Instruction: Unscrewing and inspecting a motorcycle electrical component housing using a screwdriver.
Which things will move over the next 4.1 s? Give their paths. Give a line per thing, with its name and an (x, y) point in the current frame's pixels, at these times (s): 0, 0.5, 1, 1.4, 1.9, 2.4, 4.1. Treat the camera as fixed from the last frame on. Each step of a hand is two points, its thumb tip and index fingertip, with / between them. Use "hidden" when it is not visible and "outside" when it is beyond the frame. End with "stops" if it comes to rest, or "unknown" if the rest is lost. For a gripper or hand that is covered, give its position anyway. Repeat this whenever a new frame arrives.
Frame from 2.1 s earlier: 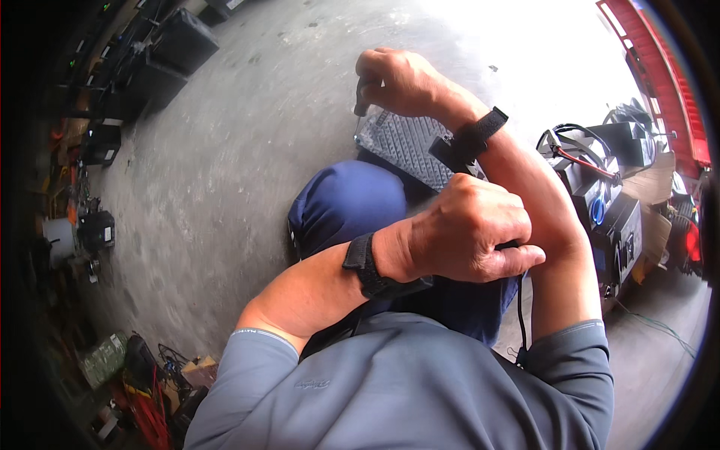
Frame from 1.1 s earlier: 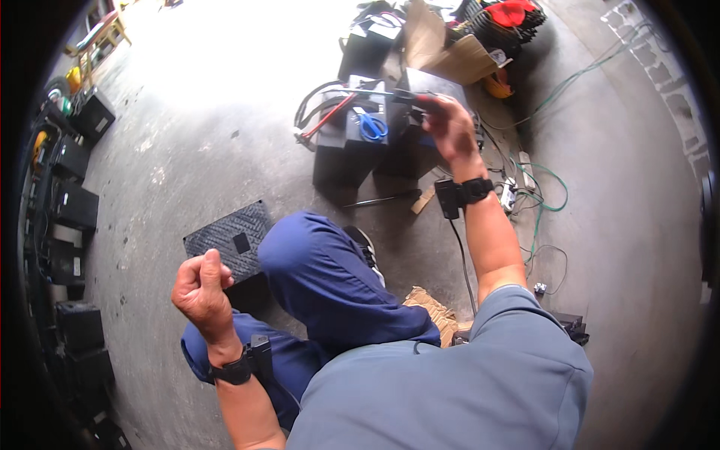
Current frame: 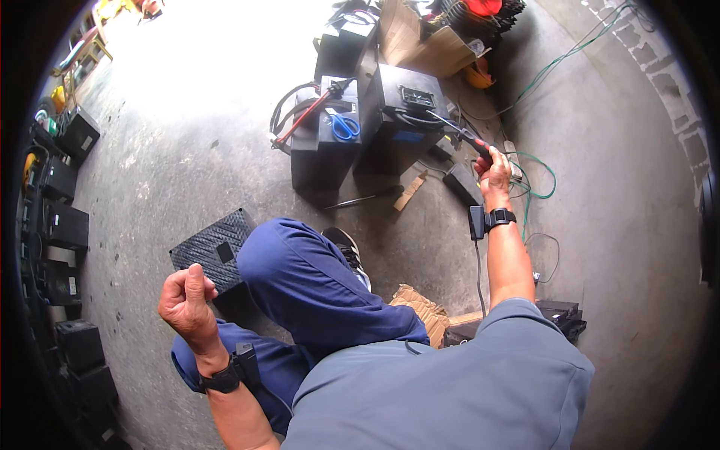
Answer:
red and black screwdriver: (468, 137) (274, 156) (218, 240) (251, 240) (247, 234) (245, 255) (256, 257)
left hand: (193, 266)/(198, 276) (180, 265)/(190, 274) (142, 290)/(161, 294) (148, 276)/(163, 281) unknown
right hand: (493, 147)/(489, 148) (302, 124)/(296, 134) (208, 230)/(209, 220) (249, 224)/(245, 218) (243, 219)/(242, 209) (252, 252)/(243, 251) (259, 258)/(255, 248)

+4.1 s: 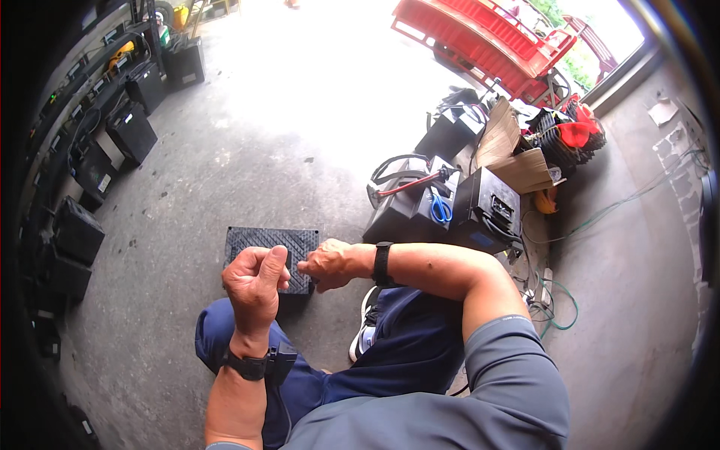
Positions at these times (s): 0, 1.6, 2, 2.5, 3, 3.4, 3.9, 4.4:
left hand: (277, 250)/(279, 265) (284, 248)/(275, 237) stops

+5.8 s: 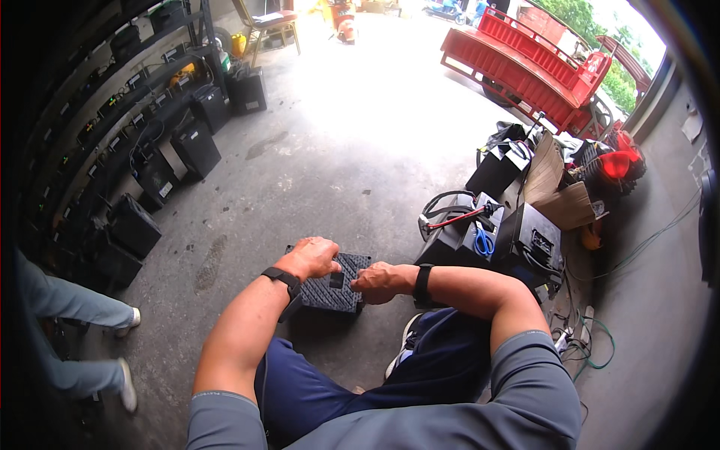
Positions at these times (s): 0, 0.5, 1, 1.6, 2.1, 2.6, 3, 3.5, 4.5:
red and black screwdriver: (362, 296) (361, 297) (364, 295) (368, 295) (371, 293) (374, 289) (375, 290) (375, 287) (386, 279)
left hand: (337, 269)/(332, 257) (339, 269)/(330, 259) (337, 271)/(330, 260) (348, 270)/(339, 259) (345, 266)/(339, 254) (349, 264)/(343, 250) stops
right hand: (369, 300)/(365, 290) (361, 300)/(359, 291) (369, 299)/(369, 289) (365, 295)/(363, 285) (373, 290)/(368, 282) (384, 287)/(374, 283) (381, 288)/(370, 276) (390, 287)/(376, 279) (392, 275)/(378, 274)

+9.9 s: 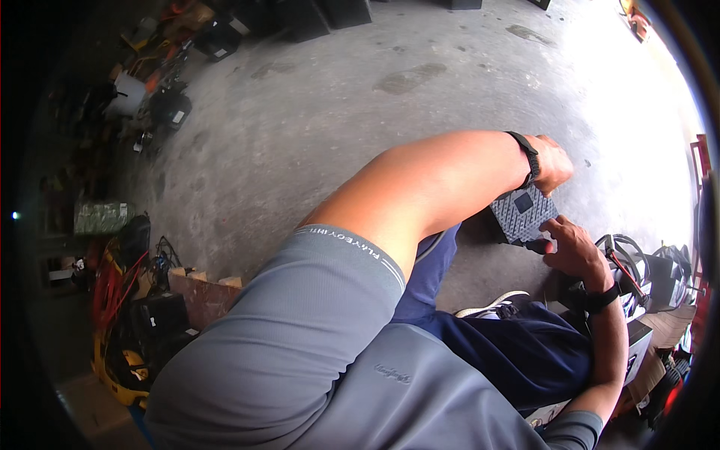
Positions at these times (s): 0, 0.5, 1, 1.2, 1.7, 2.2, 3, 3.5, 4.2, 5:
left hand: (546, 196)/(547, 181) (545, 192)/(543, 176) (542, 189)/(544, 174) (543, 189)/(545, 172) (529, 177)/(525, 164) (517, 166)/(512, 150) (522, 176)/(525, 159) (531, 180)/(532, 159) stops

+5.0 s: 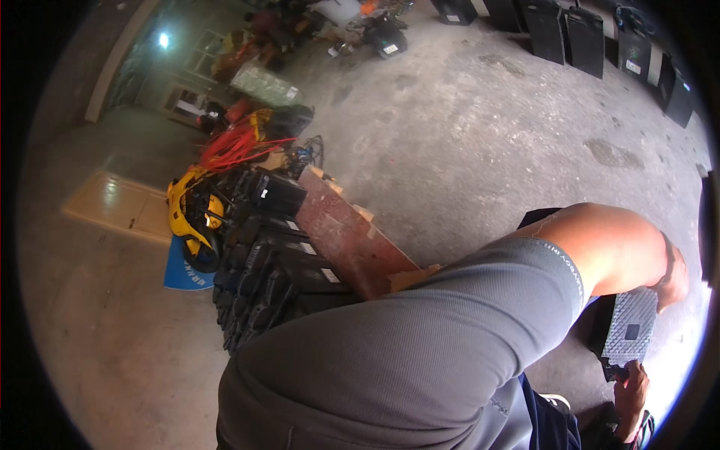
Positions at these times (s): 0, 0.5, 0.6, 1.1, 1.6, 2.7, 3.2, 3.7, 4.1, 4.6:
red and black screwdriver: (621, 375) (631, 382) (635, 373) hidden hidden hidden hidden hidden (684, 326) hidden
left hand: (653, 313)/(663, 298) (658, 318)/(666, 303) (656, 309)/(664, 290) (681, 288)/(679, 281) unknown

